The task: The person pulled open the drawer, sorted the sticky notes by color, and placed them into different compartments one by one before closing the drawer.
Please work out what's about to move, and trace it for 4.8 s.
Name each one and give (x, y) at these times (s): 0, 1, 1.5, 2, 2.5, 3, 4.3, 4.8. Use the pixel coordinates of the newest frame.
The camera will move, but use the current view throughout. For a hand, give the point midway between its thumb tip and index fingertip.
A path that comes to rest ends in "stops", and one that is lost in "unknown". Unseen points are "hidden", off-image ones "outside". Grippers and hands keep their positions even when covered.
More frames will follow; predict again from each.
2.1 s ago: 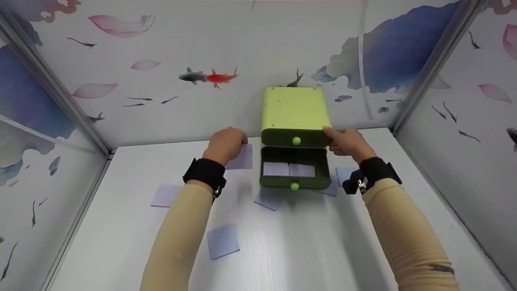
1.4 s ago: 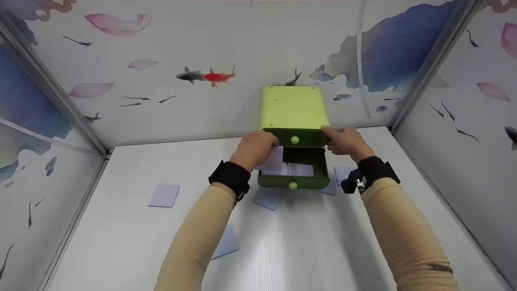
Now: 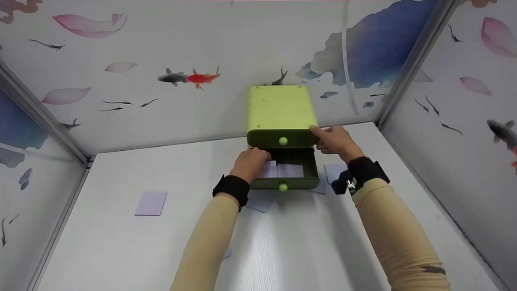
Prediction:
purple sticky note pad: (151, 204) (151, 204) (151, 204) (151, 204) (151, 204) (153, 202) (162, 204) (163, 204)
left hand: (271, 162) (263, 160) (242, 165) (202, 181) (166, 197) (163, 203) (177, 202) (177, 203)

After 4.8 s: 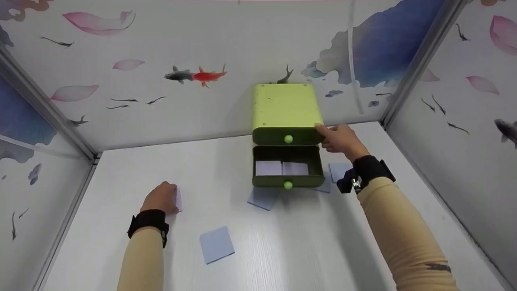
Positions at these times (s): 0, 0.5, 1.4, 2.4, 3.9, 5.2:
purple sticky note pad: (170, 200) (171, 199) (176, 197) (218, 175) (289, 162) (303, 165)
left hand: (182, 200) (181, 193) (186, 184) (229, 162) (299, 153) (306, 160)

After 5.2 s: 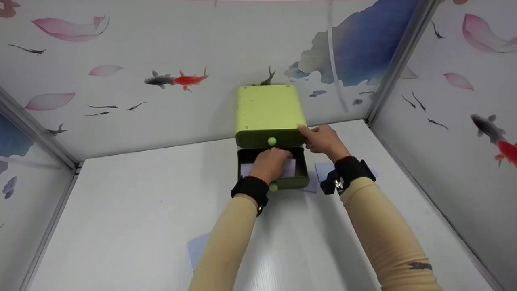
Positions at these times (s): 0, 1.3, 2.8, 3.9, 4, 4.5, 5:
green drawer with round knob: (273, 171) (273, 171) (273, 170) (273, 163) (273, 162) (271, 158) (271, 154)
left hand: (291, 161) (250, 154) (280, 196) (280, 178) (280, 177) (277, 167) (277, 162)

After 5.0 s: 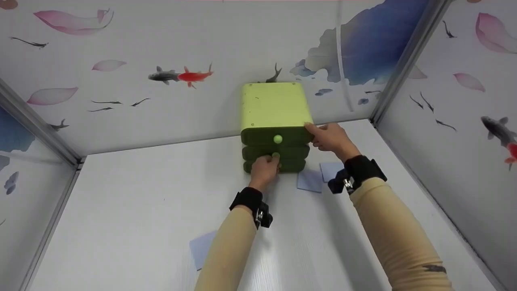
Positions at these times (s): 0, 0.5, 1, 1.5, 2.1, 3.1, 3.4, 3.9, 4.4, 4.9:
left hand: (282, 162) (281, 161) (283, 164) (274, 164) (249, 162) (281, 179) (282, 176) (282, 177) (282, 181) (282, 187)

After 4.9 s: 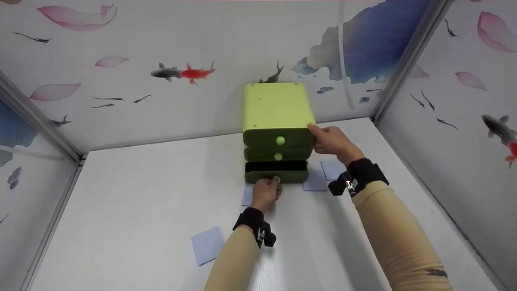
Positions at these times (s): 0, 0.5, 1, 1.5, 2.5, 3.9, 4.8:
green drawer with round knob: (276, 172) (277, 176) (277, 180) stops
blue sticky note pad: (250, 196) (250, 203) (249, 212) (252, 218) stops
left hand: (283, 184) (284, 190) (284, 199) (286, 204) (280, 204) (236, 162) (250, 133)
right hand: (315, 131) (314, 131) (314, 131) (314, 131) (316, 130) (363, 167) (362, 177)

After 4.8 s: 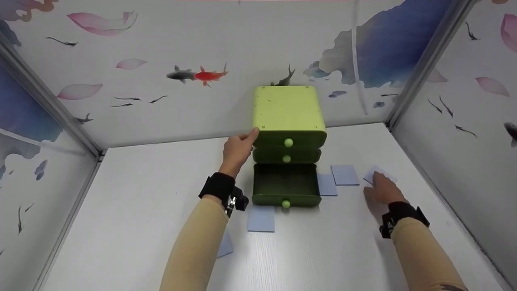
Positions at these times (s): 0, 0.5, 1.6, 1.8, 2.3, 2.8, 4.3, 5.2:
blue sticky note pad: (379, 177) (376, 182) (372, 190) (371, 191) (367, 199) (368, 197) (321, 176) (299, 182)
right hand: (373, 183) (375, 185) (373, 193) (372, 193) (367, 199) (370, 197) (319, 166) (296, 172)

